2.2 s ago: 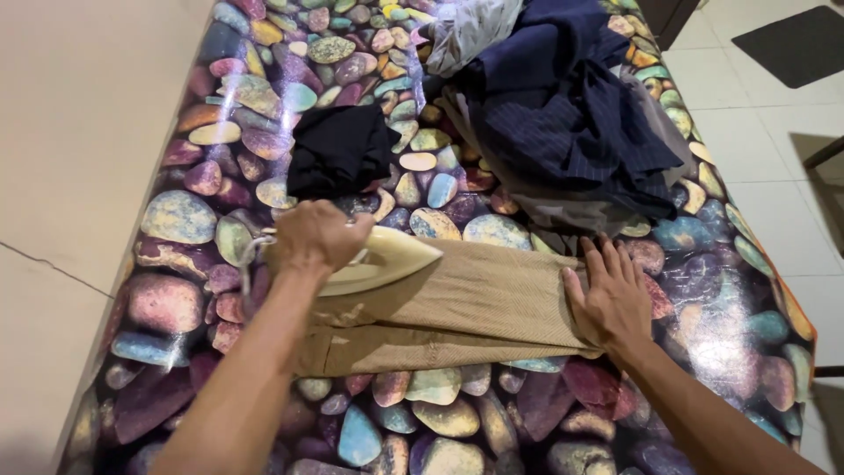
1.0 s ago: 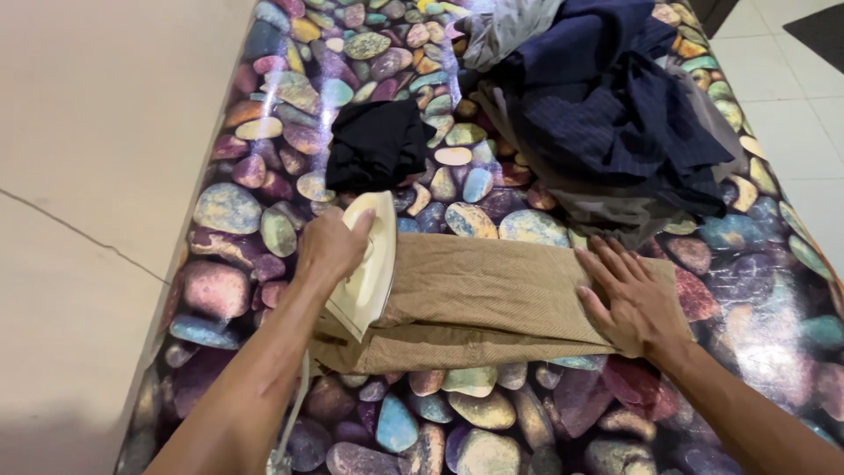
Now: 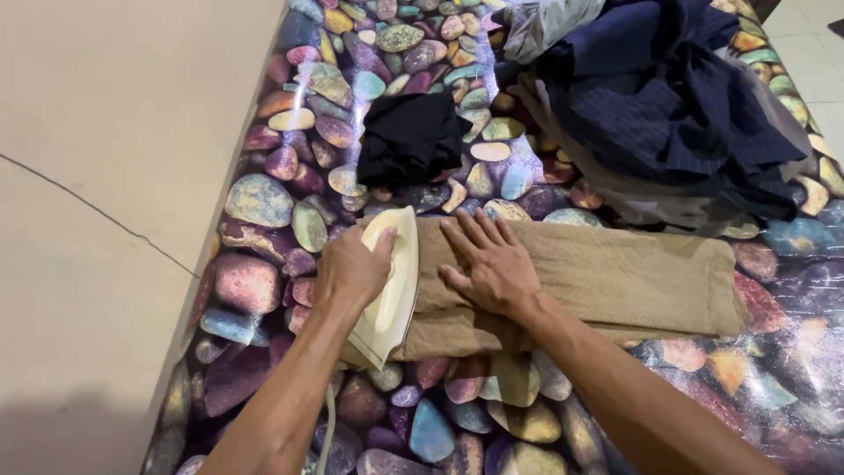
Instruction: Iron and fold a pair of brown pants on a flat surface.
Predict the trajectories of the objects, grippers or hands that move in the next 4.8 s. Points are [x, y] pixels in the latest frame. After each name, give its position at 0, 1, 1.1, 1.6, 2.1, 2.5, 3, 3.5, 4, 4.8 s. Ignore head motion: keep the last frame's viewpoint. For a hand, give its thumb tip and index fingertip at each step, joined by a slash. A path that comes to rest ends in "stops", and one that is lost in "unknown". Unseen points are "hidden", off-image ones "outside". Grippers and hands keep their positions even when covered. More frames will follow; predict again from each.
cream electric iron: [382, 288] [378, 301] [386, 284] [383, 304] [384, 290] [387, 280] [386, 301] [398, 295] [408, 256] [415, 258]
left hand: [393, 233]/[374, 246] [390, 249]/[371, 267] [397, 230]/[390, 233] [389, 249]/[374, 278] [391, 238]/[382, 271] [391, 224]/[381, 258] [400, 242]/[385, 280] [406, 240]/[392, 278] [413, 201]/[400, 233] [421, 198]/[410, 230]
right hand: [440, 271]/[445, 220] [434, 282]/[440, 231] [434, 281]/[441, 231] [438, 282]/[445, 229] [437, 284]/[445, 231] [441, 281]/[452, 228] [448, 275]/[458, 227] [504, 279]/[521, 228] stops

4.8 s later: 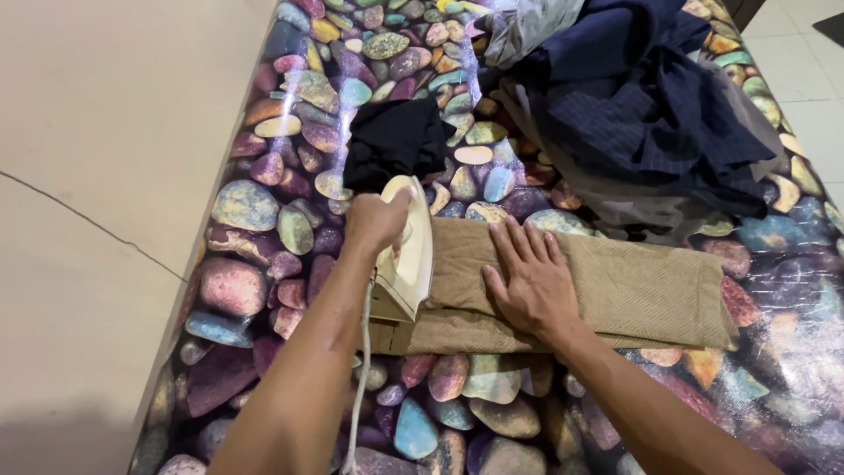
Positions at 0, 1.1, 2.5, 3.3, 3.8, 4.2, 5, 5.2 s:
cream electric iron: [401, 249] [407, 289] [436, 294] [461, 280] [465, 319] [468, 275] [473, 300] [473, 308]
left hand: [406, 191]/[397, 223] [401, 221]/[406, 262] [437, 230]/[439, 266] [466, 221]/[465, 260] [473, 257]/[471, 298] [473, 218]/[475, 253] [479, 243]/[478, 283] [475, 247]/[471, 286]
right hand: [487, 266]/[499, 221] [486, 266]/[499, 220] [493, 268]/[507, 224] [542, 301]/[556, 247] stops

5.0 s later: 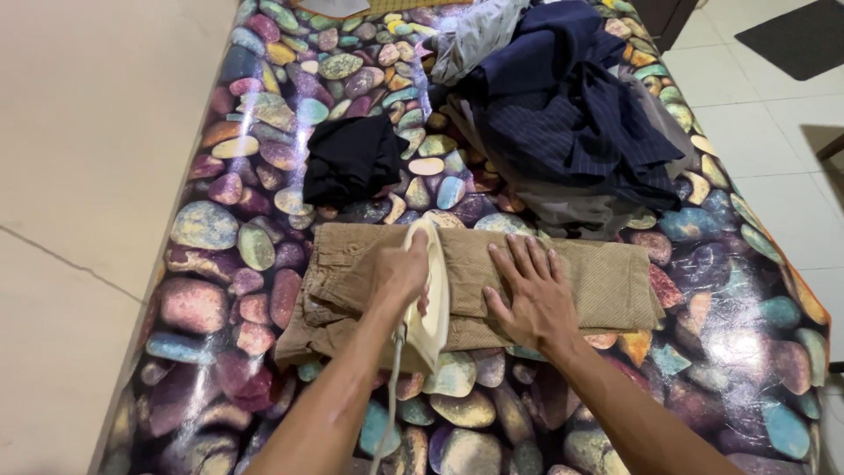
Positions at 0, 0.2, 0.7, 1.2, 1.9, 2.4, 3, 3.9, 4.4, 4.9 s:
cream electric iron: [421, 296] [422, 303] [418, 283] [422, 292] [442, 291] [445, 299] [436, 281] [439, 264] stops
left hand: [420, 240]/[420, 277] [417, 245]/[415, 280] [412, 221]/[418, 256] [419, 231]/[420, 271] [445, 235]/[446, 272] [448, 241]/[449, 278] [441, 222]/[441, 248] [369, 283]/[354, 271] [375, 287]/[353, 244] [378, 280]/[353, 236]
right hand: [489, 291]/[495, 244] [487, 288]/[494, 241] [486, 285]/[494, 240] [488, 282]/[493, 239] [488, 284]/[493, 240] [487, 283]/[495, 237] [488, 283]/[498, 237] [494, 282]/[501, 240] [477, 231]/[492, 242] [410, 220]/[424, 239]

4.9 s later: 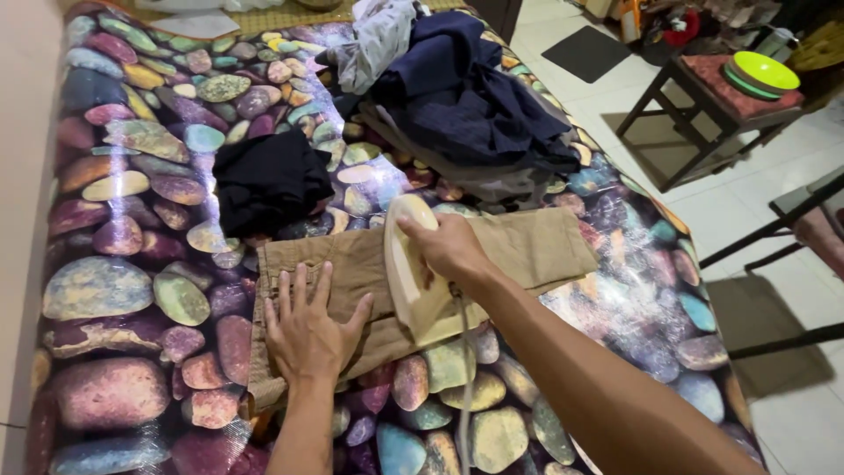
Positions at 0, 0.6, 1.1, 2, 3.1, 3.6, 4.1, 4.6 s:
cream electric iron: [423, 269] [453, 248] [501, 284] [508, 274] [521, 256] [530, 235] [553, 255] [563, 263]
right hand: [403, 220]/[412, 241] [437, 188]/[449, 230] [482, 231]/[487, 261] [486, 225]/[500, 256] [505, 205]/[515, 237] [514, 181]/[520, 210] [536, 206]/[540, 227] [547, 219]/[554, 248]

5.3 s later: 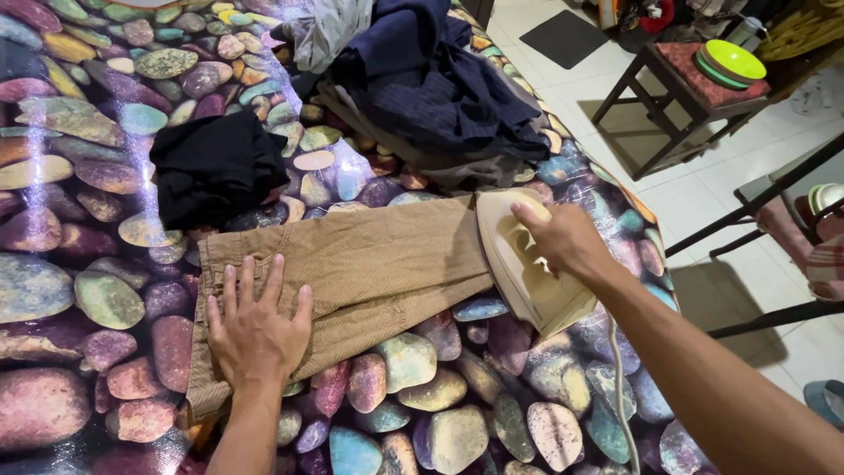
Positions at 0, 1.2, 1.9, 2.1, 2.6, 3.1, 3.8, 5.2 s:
cream electric iron: [530, 260] [564, 180] [599, 138] [604, 168] [590, 189] [584, 198] stops
brown pants: [380, 274] [380, 274] [360, 292] [359, 300] [363, 291] [363, 291] [356, 314] [326, 302]
left hand: [305, 291]/[274, 255] [309, 299]/[278, 258] [268, 320]/[225, 274] [268, 318]/[228, 274] [265, 306]/[235, 272] [421, 271]/[406, 234] [425, 272]/[413, 235] [290, 253]/[326, 244]
right hand: [516, 212]/[527, 247] [564, 155]/[559, 176] [577, 168]/[588, 159] [571, 198]/[570, 196] [538, 252]/[562, 261] [421, 265]/[415, 230] [465, 257]/[476, 226] [252, 196]/[268, 211]

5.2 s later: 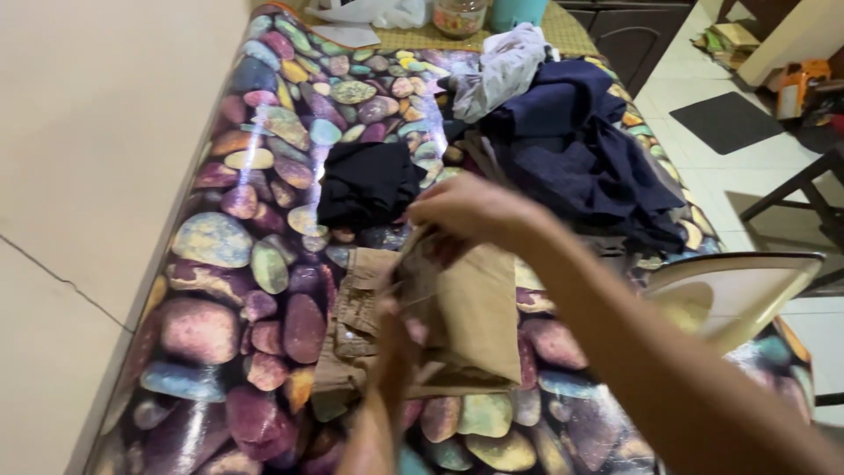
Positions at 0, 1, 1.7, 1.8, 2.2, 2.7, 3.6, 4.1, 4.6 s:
brown pants: [429, 317] [447, 316] stops
left hand: [415, 266]/[441, 266] [429, 290]/[419, 260] [411, 297]/[393, 260] [414, 298]/[396, 258] [396, 293]/[373, 251] [464, 282]/[455, 250] [370, 282]/[353, 255] [456, 303]/[440, 268] [458, 307]/[436, 274]
right hand: [409, 216]/[413, 229] [429, 300]/[431, 261] [483, 301]/[495, 260] [489, 300]/[500, 259] [512, 298]/[518, 261] [465, 286]/[469, 250] [516, 300]/[532, 264] [476, 309]/[484, 269] [525, 326]/[536, 284]

